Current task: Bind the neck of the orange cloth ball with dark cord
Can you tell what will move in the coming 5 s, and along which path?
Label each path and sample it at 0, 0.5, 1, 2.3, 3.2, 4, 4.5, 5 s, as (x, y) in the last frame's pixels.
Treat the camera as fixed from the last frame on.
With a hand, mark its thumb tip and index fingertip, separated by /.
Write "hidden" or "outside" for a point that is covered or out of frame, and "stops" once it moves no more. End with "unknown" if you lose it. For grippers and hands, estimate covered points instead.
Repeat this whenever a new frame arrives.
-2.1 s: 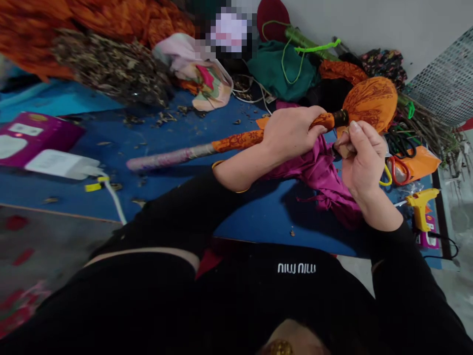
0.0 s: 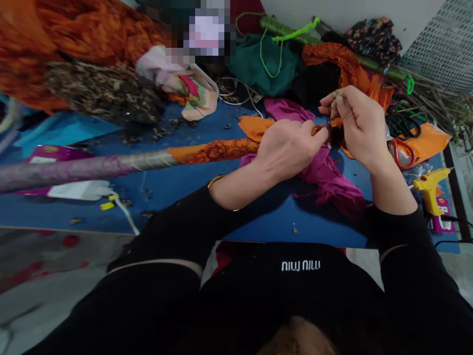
stick with orange cloth ball: (222, 150) (210, 123) (208, 133) (225, 139) (220, 147) (218, 147) (217, 126) (271, 137)
dark cord: (334, 131) (326, 130) hidden (316, 103) (331, 116) (333, 119) (328, 126) (322, 111)
left hand: (314, 135)/(316, 136) (303, 133)/(314, 120) (297, 108)/(308, 91) (304, 116)/(312, 110) (308, 131)/(312, 122) (312, 128)/(318, 125) (305, 130)/(318, 116) (297, 104)/(311, 88)
right hand: (333, 91)/(330, 120) (378, 77)/(374, 96) unknown

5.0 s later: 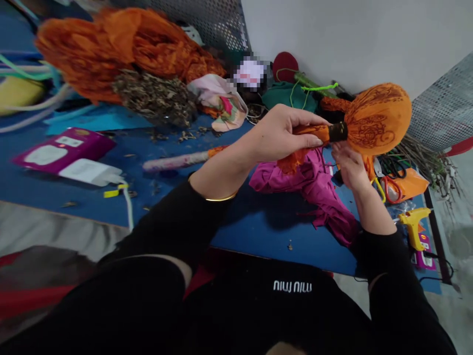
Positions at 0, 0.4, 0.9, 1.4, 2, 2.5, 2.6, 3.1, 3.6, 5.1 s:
stick with orange cloth ball: (290, 160) (237, 150) (260, 154) (246, 156) (245, 158) (244, 160) (245, 161) (240, 137) (230, 140) (241, 147)
dark cord: (333, 148) (333, 134) (340, 147) (335, 149) (338, 158) (342, 160) (342, 159) (333, 161) hidden (327, 129)
left hand: (316, 140)/(327, 130) (319, 140)/(329, 130) (321, 150)/(329, 142) (317, 152)/(322, 146) (316, 160)/(319, 156) (322, 161)/(324, 161) (321, 161)/(322, 162) (315, 159)/(325, 151) (312, 136)/(325, 128) (313, 138)/(316, 130)

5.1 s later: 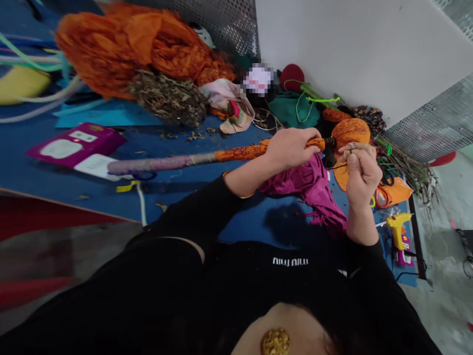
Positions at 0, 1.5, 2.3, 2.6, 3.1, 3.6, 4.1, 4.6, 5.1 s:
stick with orange cloth ball: (250, 152) (244, 157) (234, 152) (244, 146) (245, 144) (252, 152) (254, 150) (253, 152) (252, 158)
dark cord: (330, 146) (337, 160) (320, 157) (317, 161) (330, 136) (333, 139) (331, 142) (331, 143) (331, 154)
left hand: (315, 148)/(318, 140) (313, 164)/(317, 158) (300, 160)/(308, 152) (302, 162)/(311, 153) (316, 142)/(323, 135) (319, 145)/(326, 139) (315, 149)/(322, 139) (313, 149)/(320, 141) (316, 158)/(317, 150)
right hand: (349, 154)/(337, 165) (342, 146)/(332, 159) (363, 142)/(357, 153) (357, 139)/(355, 150) (323, 151)/(318, 162) (342, 162)/(328, 169) (330, 161)/(321, 176) (328, 167)/(318, 178) (343, 151)/(330, 159)

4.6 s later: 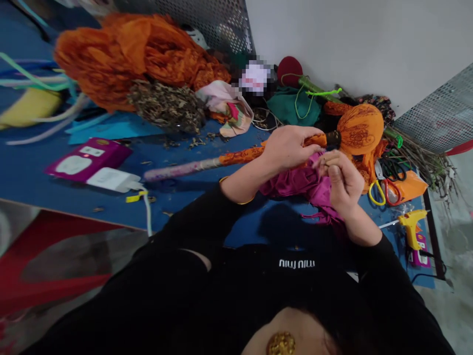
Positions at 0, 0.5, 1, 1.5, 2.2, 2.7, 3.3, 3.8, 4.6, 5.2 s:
stick with orange cloth ball: (253, 154) (252, 160) (245, 158) (247, 156) (242, 147) (247, 152) (248, 156) (260, 157) (252, 161) (245, 164)
dark cord: (333, 141) (333, 152) (334, 156) (340, 154) (334, 153) (333, 147) (331, 136) (339, 143) (335, 157) (339, 157)
left hand: (316, 146)/(323, 137) (319, 156)/(320, 147) (316, 160)/(314, 153) (323, 154)/(332, 146) (315, 156)/(326, 145) (315, 147)/(324, 136) (314, 144)/(321, 133) (320, 151)/(325, 141) (319, 159)/(319, 152) (322, 160)/(328, 155)
right hand: (330, 168)/(320, 179) (346, 148)/(333, 158) (341, 145)/(333, 156) (350, 143)/(340, 157) (390, 127)/(382, 136) unknown

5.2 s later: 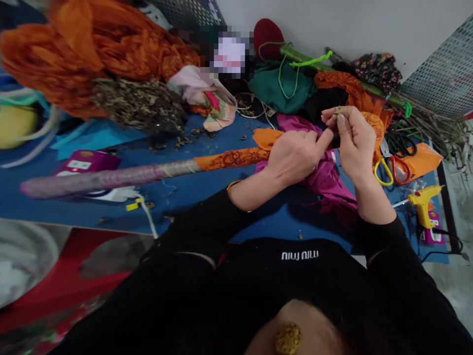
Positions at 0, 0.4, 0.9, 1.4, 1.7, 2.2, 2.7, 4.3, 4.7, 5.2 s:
stick with orange cloth ball: (233, 158) (229, 153) (224, 138) (225, 143) (223, 142) (243, 146) (242, 147) (229, 153) (221, 145) (228, 132)
dark cord: (334, 136) (333, 136) (330, 140) (323, 123) (316, 104) (323, 114) (320, 116) (334, 135) (331, 134) (332, 141)
left hand: (317, 143)/(325, 136) (313, 141)/(318, 136) (309, 144)/(319, 131) (304, 127)/(313, 115) (301, 121)/(306, 107) (308, 128)/(309, 116) (306, 130)/(307, 120) (316, 141)/(323, 135) (310, 138)/(313, 136) (307, 143)/(318, 130)
right hand: (337, 111)/(323, 123) (350, 105)/(342, 126) (372, 103)/(376, 111) unknown

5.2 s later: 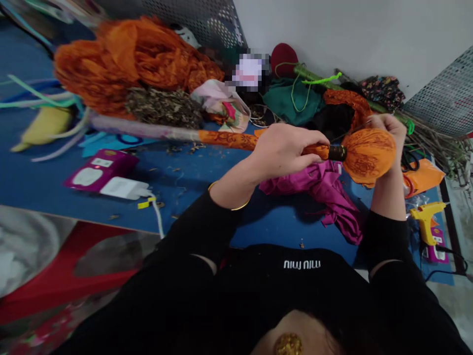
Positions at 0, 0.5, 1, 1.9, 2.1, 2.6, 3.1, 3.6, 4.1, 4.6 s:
stick with orange cloth ball: (242, 141) (243, 146) (244, 151) (250, 157) (249, 157) (246, 161) (246, 159) (235, 162) (241, 160) (236, 163)
dark cord: (337, 153) (330, 127) (331, 131) (332, 135) (333, 141) (336, 151) (336, 149) (334, 146) (336, 154) (336, 158)
right hand: (377, 111)/(375, 114) (310, 149)/(312, 147) (339, 151)/(328, 164) (331, 156)/(323, 167) (343, 146)/(331, 153) (348, 132)/(337, 138) (362, 127)/(347, 139) (375, 131)/(355, 143) (356, 130)/(341, 140) (346, 130)/(329, 139)

